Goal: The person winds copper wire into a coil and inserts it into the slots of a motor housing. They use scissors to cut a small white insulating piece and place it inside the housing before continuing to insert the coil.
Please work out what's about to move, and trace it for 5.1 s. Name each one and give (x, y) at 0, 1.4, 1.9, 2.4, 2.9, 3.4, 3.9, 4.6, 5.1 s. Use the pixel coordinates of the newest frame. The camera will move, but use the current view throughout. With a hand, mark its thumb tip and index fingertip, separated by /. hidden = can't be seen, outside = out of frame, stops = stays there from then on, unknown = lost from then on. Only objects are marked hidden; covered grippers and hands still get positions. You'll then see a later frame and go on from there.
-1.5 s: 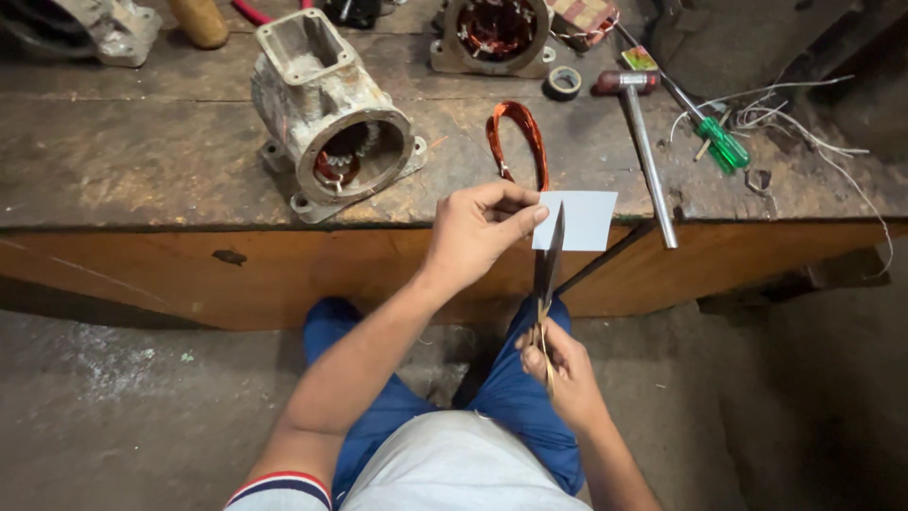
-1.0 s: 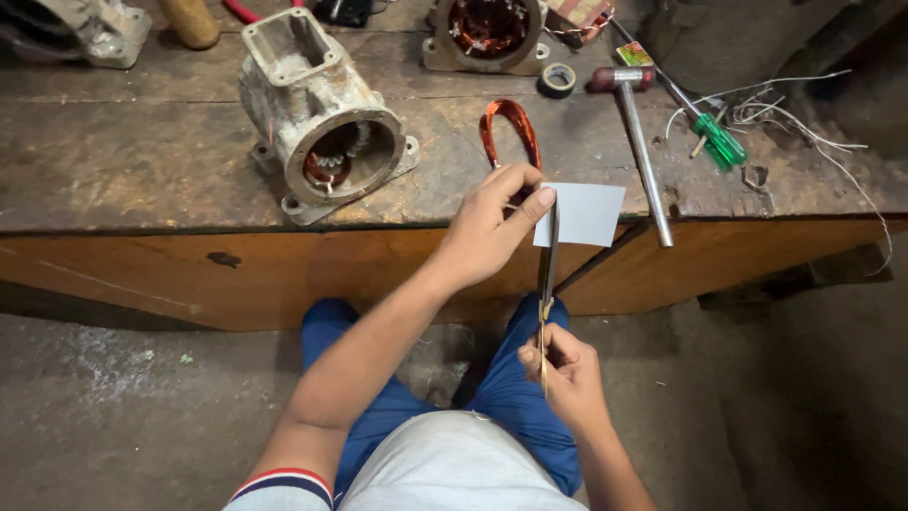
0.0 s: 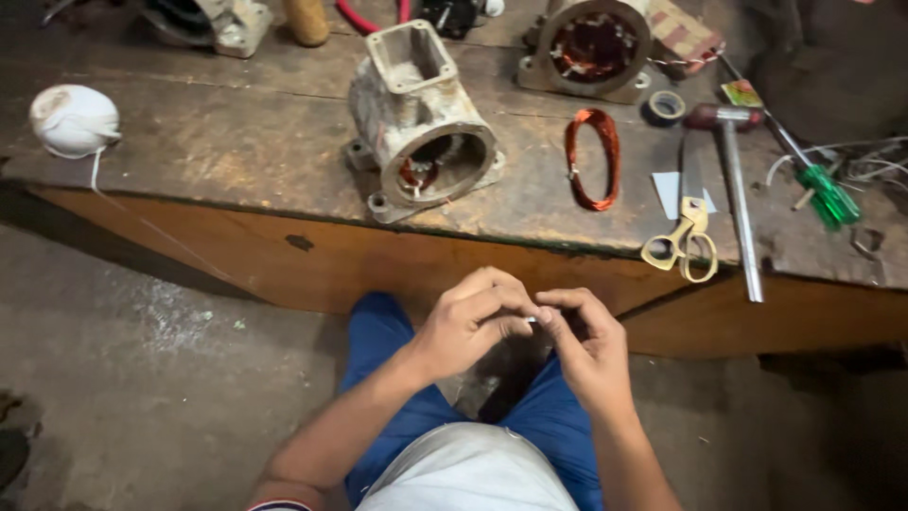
small white insulating strip: (531, 319) (464, 188) hidden hidden hidden hidden hidden hidden hidden
grey metal motor housing: (418, 125) (418, 125) (418, 125) (418, 125) (418, 125) (441, 115) stops
left hand: (531, 322)/(537, 305) (440, 249)/(421, 219) (455, 268)/(441, 243) (457, 263)/(449, 245) (428, 223)/(430, 210) (417, 192)/(405, 152) (389, 159)/(405, 144) (416, 148)/(408, 135) (412, 173)/(447, 117)
right hand: (543, 310)/(539, 297) (479, 208)/(487, 204) (444, 170)/(450, 166) (460, 191)/(447, 163) (452, 195)/(445, 162) (428, 181)/(444, 181) (427, 193)/(437, 173) (418, 204)/(433, 172) (432, 215)/(446, 176)

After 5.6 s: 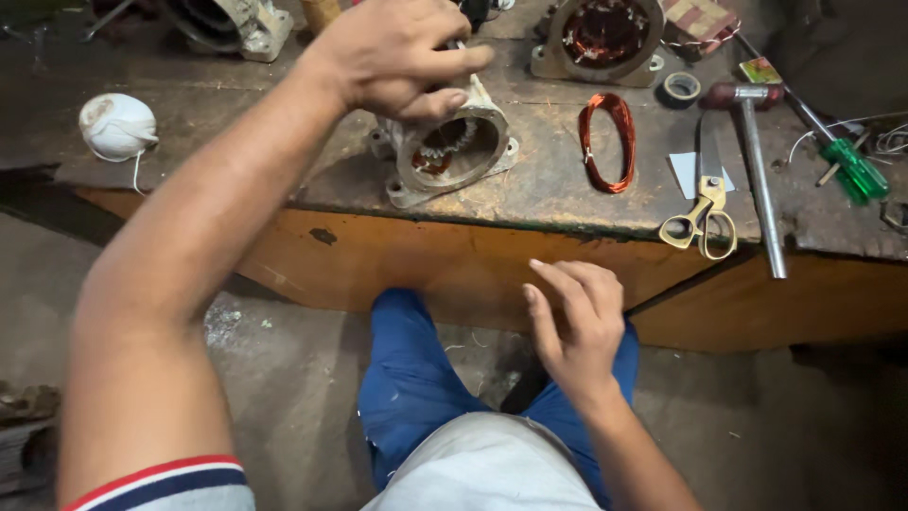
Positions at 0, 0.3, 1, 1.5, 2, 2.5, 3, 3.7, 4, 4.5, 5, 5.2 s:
grey metal motor housing: (440, 121) (453, 151) (393, 122) (439, 112) (429, 110) (429, 113) (427, 111) (432, 112) (415, 108) (442, 93) (468, 78) (454, 83)
left hand: (457, 99)/(481, 57) (494, 59)/(442, 52) (394, 179)/(382, 174) (457, 206)/(456, 181) (484, 200)/(446, 154) (454, 212)/(459, 188) (464, 207)/(468, 182) (465, 205)/(466, 184) (434, 173)/(389, 139) unknown
right hand: (531, 287)/(541, 264) (537, 294)/(538, 277) (485, 176)/(487, 143) (474, 191)/(453, 161) (471, 179)/(454, 149) (475, 158)/(501, 101) (490, 144)/(502, 111) (500, 147)/(515, 127) (493, 170)/(506, 139) (542, 164)/(551, 155) (574, 143)/(576, 137) (595, 131)/(591, 122)

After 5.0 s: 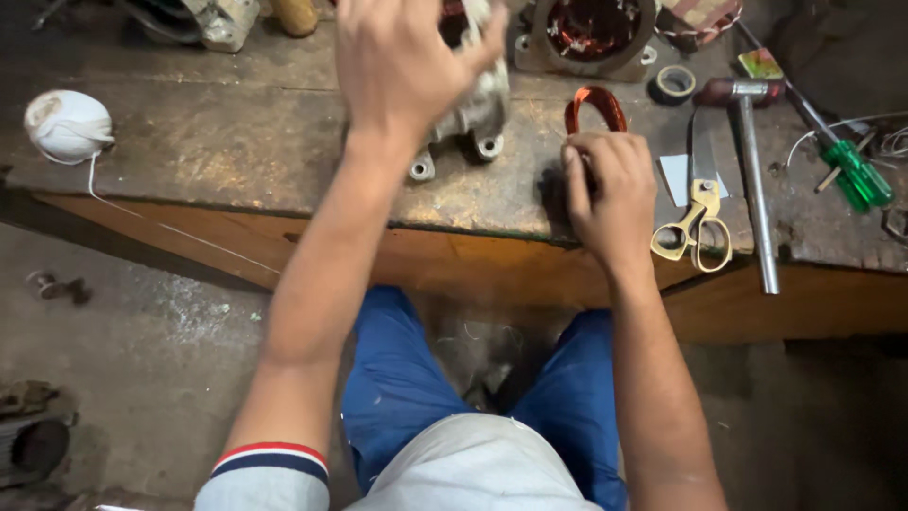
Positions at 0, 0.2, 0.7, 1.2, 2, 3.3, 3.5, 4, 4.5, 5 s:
grey metal motor housing: (457, 82) (437, 98) (406, 138) (409, 129) (406, 140) (424, 143) stops
copper wire coil: (596, 116) (596, 116) (596, 116) (596, 116) (596, 116) (585, 125) (585, 147) (590, 392) (530, 319) (525, 326)
left hand: (491, 22)/(448, 11) (470, 154)/(440, 101) (374, 237)/(352, 194) (435, 185)/(428, 177) (428, 223)/(408, 220) (369, 267)/(320, 219) (378, 282)/(336, 238) (553, 330)/(595, 279) (502, 303)/(521, 240) (444, 302)/(499, 255)
right hand: (569, 152)/(572, 145) (591, 139)/(587, 129) (544, 154)/(555, 124) (466, 170)/(489, 112) (471, 185)/(490, 135) (603, 177)/(604, 166) (630, 198)/(631, 189) (694, 361)/(669, 364) (618, 327)/(594, 300) (606, 334)/(600, 305)

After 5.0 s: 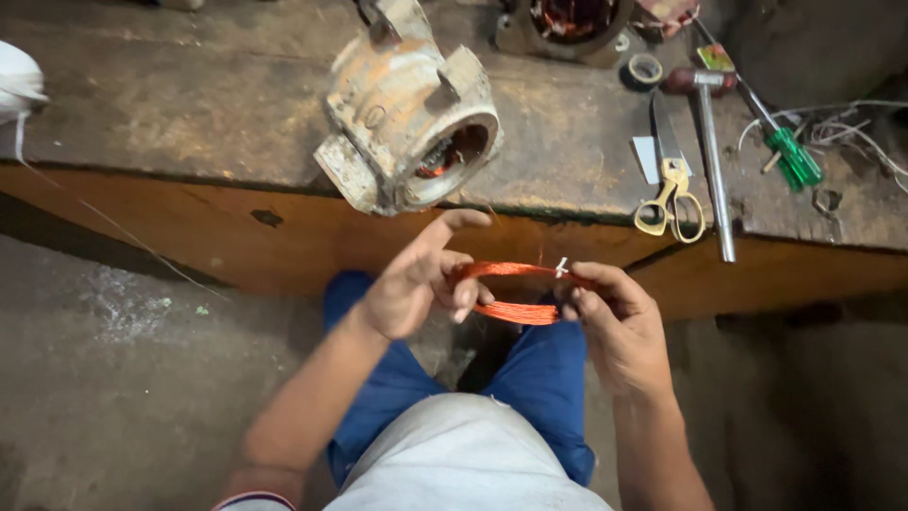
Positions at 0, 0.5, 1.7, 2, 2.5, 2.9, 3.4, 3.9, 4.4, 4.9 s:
copper wire coil: (516, 291) (539, 306) (535, 333) (479, 369) (675, 294) (543, 326) (481, 283) (496, 241) (482, 226) (489, 210)
left hand: (440, 268)/(487, 225) (534, 292)/(532, 315) (522, 296)/(519, 319) (587, 304)/(585, 277) (590, 336)/(567, 283) (489, 301)/(513, 274) (500, 306)/(491, 267) (473, 246)/(497, 240) (466, 235)/(478, 203) (458, 244)/(451, 184)
right hand: (585, 299)/(578, 273) (559, 303)/(558, 285) (581, 342)/(587, 333) (546, 368)/(539, 333) (677, 374)/(683, 377) (605, 339)/(597, 327) (474, 304)/(457, 235) (479, 293)/(529, 236) (469, 269)/(483, 239) (481, 238)/(502, 237)

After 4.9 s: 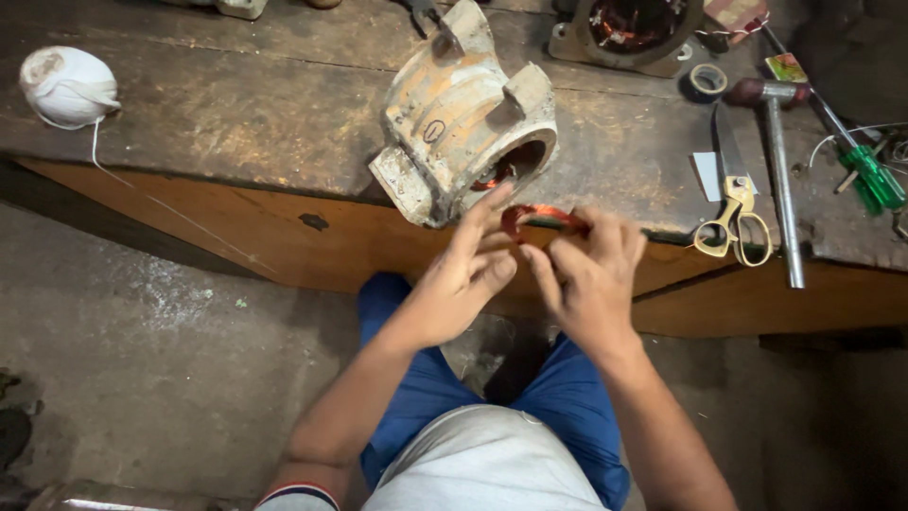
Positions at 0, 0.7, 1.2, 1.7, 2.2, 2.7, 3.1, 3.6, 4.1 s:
copper wire coil: (542, 227) (517, 151) (519, 150) (520, 149) (522, 152) (507, 171) (515, 152) (518, 156) (516, 163)
left hand: (507, 260)/(501, 198) (425, 104)/(439, 74) (457, 99)/(476, 106) (460, 93)/(478, 105) (445, 100)/(464, 97) (456, 86)/(480, 93) (462, 101)/(498, 53) (459, 104)/(495, 68) (447, 108)/(461, 113)
right hand: (528, 252)/(550, 252) (487, 175)/(512, 179) (489, 171)/(507, 171) (490, 174)/(512, 170) (497, 187)/(500, 162) (508, 190)/(507, 174) (508, 191)/(499, 163) (502, 197)/(498, 167) (510, 197)/(500, 168)

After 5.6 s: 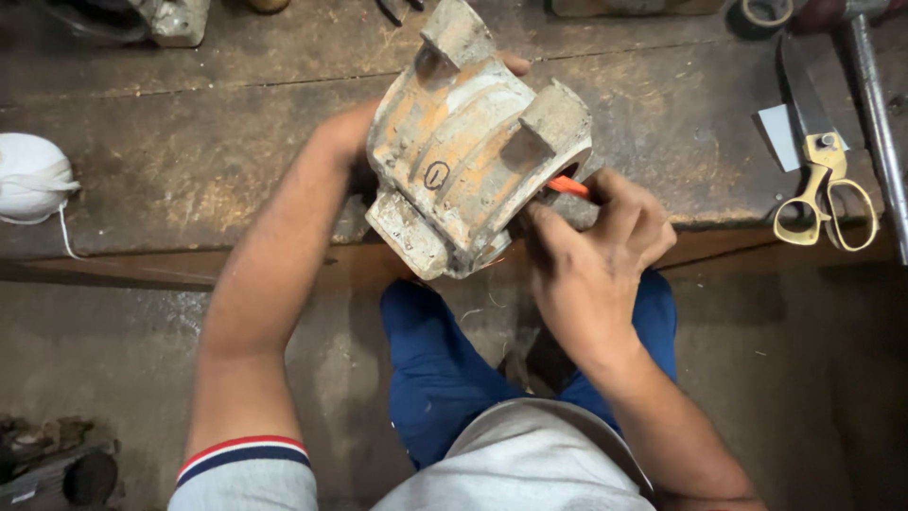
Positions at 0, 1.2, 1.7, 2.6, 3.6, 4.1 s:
grey metal motor housing: (477, 145) (469, 130) (468, 131) (476, 118) (468, 122) (492, 166)
copper wire coil: (566, 186) (548, 182) (549, 189) (556, 177) (542, 191) (541, 209)
left hand: (478, 131)/(516, 69) (440, 110)/(456, 25) (434, 109)/(453, 64) (446, 75)/(467, 57) (442, 104)/(462, 58) (341, 118)/(317, 96)
right hand: (529, 235)/(526, 209) (511, 201)/(534, 197) (523, 227)/(517, 198) (521, 215)/(533, 188) (565, 234)/(536, 204) (724, 263)/(729, 235)

